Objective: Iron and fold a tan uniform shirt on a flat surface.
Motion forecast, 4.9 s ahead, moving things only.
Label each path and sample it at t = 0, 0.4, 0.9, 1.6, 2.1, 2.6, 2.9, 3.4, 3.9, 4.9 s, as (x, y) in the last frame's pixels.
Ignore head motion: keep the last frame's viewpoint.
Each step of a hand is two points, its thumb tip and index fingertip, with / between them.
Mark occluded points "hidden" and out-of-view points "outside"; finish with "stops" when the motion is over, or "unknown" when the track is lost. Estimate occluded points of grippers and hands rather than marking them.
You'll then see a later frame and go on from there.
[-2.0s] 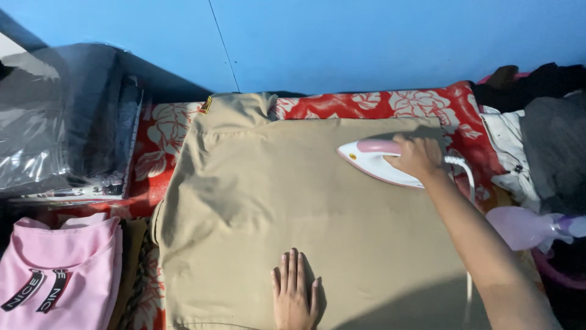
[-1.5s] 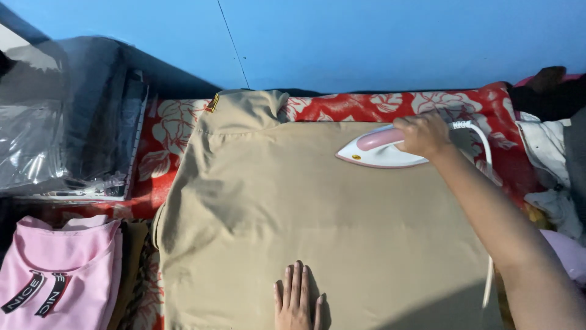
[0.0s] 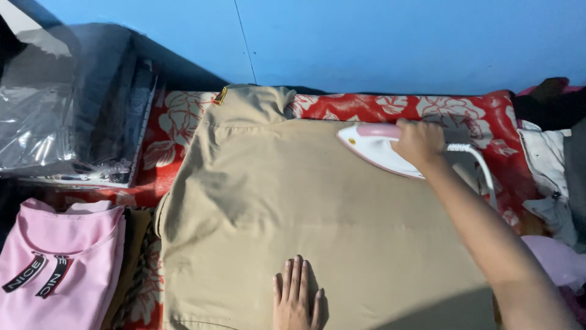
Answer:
white and pink clothes iron: (388, 149) (347, 143) (335, 141) (373, 185) (322, 189) (247, 157) (240, 158) (225, 150) (241, 154) (238, 156)
left hand: (320, 292)/(304, 263) (320, 291)/(304, 262) (320, 293)/(302, 263) (318, 294)/(296, 267) (295, 283)/(271, 259) (226, 253)/(188, 226) (222, 250)/(184, 225) (218, 249)/(180, 224) (219, 248)/(181, 223) (222, 246)/(183, 222)
right hand: (398, 140)/(400, 132) (351, 136)/(355, 123) (343, 130)/(344, 123) (378, 179)/(381, 165) (331, 184)/(329, 166) (246, 148)/(254, 135) (238, 144)/(247, 136) (223, 136)/(233, 126) (239, 141)/(250, 129) (233, 144)/(245, 134)

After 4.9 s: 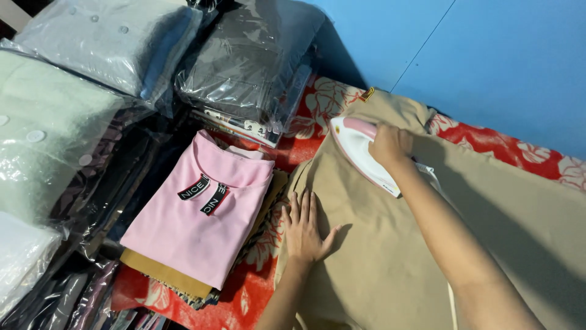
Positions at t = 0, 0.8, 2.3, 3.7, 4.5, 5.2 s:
white and pink clothes iron: (367, 151) (341, 182) (348, 200) (408, 174) (369, 164) (511, 269)
right hand: (369, 140)/(381, 134) (341, 170)/(351, 165) (346, 189)/(355, 178) (414, 164)/(420, 155) (377, 154)/(382, 141) (522, 263)/(525, 263)

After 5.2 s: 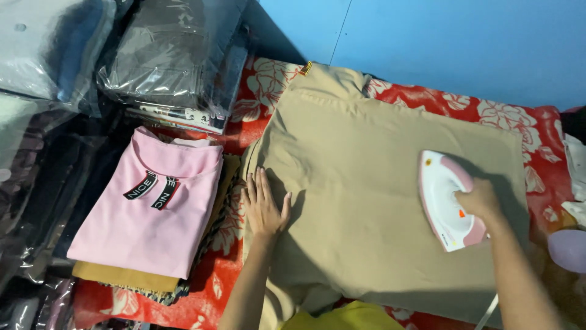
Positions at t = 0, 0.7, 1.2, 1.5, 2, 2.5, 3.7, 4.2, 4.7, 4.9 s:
white and pink clothes iron: (450, 202) (348, 241) (274, 235) (284, 234) (364, 251) (453, 285) outside outside stops
tan uniform shirt: (380, 197) (380, 197) (380, 197) (380, 197) (380, 197) (380, 197) (380, 197) (380, 197) (388, 179) (384, 174)
left hand: (289, 193)/(261, 170) (246, 256)/(233, 252) (241, 262)/(219, 254) (242, 261)/(222, 253) (240, 265)/(219, 257) (239, 262)/(226, 255) unknown
right hand: (457, 194)/(460, 194) (352, 234)/(349, 217) (271, 228)/(270, 216) (282, 231)/(282, 218) (375, 246)/(368, 235) (457, 282)/(455, 268) outside outside/(506, 329) (539, 277)/(544, 271) (526, 238)/(537, 234)

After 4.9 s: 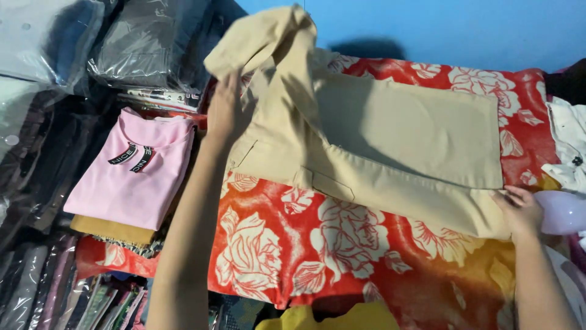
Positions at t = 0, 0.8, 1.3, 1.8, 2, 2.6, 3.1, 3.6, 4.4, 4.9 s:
tan uniform shirt: (357, 147) (357, 146) (355, 144) (355, 149) (352, 148) (352, 149) (349, 165) stops
left hand: (253, 101)/(235, 67) (258, 151)/(243, 154) (221, 154)/(225, 159) (240, 142)/(230, 152) (235, 157)/(227, 169) (237, 169)/(227, 176) (227, 195)/(218, 198) (323, 203)/(318, 179) (252, 213)/(239, 188) (290, 193)/(260, 167)
right hand: (493, 193)/(505, 189) (498, 196)/(502, 201) (489, 193)/(497, 201) (491, 196)/(496, 203) (495, 199)/(500, 210) (492, 203)/(502, 213) (485, 228)/(501, 238) (344, 211)/(350, 188) (451, 221)/(472, 207) (327, 126)/(326, 111)

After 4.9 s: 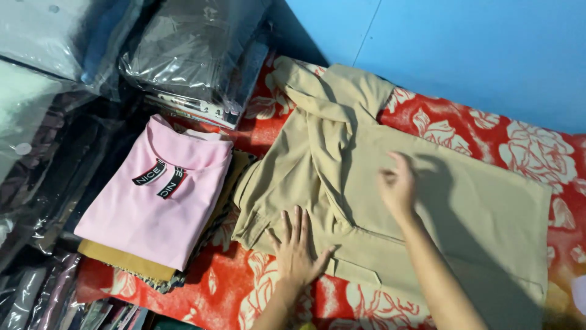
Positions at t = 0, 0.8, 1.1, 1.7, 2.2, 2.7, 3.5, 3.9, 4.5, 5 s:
white and pink clothes iron: outside outside outside outside outside outside outside outside (359, 268) (373, 265)
tan uniform shirt: (389, 202) (391, 207) (400, 223) (392, 218) (382, 222) (389, 223) stops
left hand: (334, 247)/(304, 210) (344, 252)/(311, 210) (343, 254)/(312, 214) (329, 251)/(305, 217) (284, 224)/(271, 225) (267, 233)/(269, 232) (308, 260)/(307, 233) (314, 258)/(310, 233) (314, 254)/(297, 226) (320, 251)/(301, 223)
right hand: (385, 174)/(389, 158) (481, 6)/(430, 28) (482, 47)/(497, 47) (571, 219)/(545, 202) (530, 280)/(517, 259) outside/(514, 299) outside outside/(531, 326) (350, 247)/(356, 226) (368, 240)/(374, 219)

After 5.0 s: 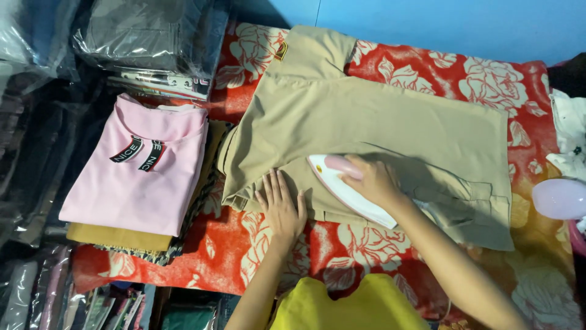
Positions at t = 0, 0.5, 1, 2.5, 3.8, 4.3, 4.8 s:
white and pink clothes iron: (353, 188) (378, 185) (321, 197) (412, 233) (407, 225) (407, 216) (423, 229)
left hand: (305, 193)/(283, 171) (290, 201)/(279, 175) (232, 202)/(230, 194) (342, 199)/(341, 175) (356, 211)/(349, 182) (360, 212)/(350, 182) (367, 217)/(366, 190)
right hand: (347, 173)/(350, 155) (366, 168)/(373, 153) (315, 198)/(311, 179) (403, 237)/(395, 214) (393, 200)/(396, 180) (397, 196)/(399, 175) (409, 206)/(409, 184)

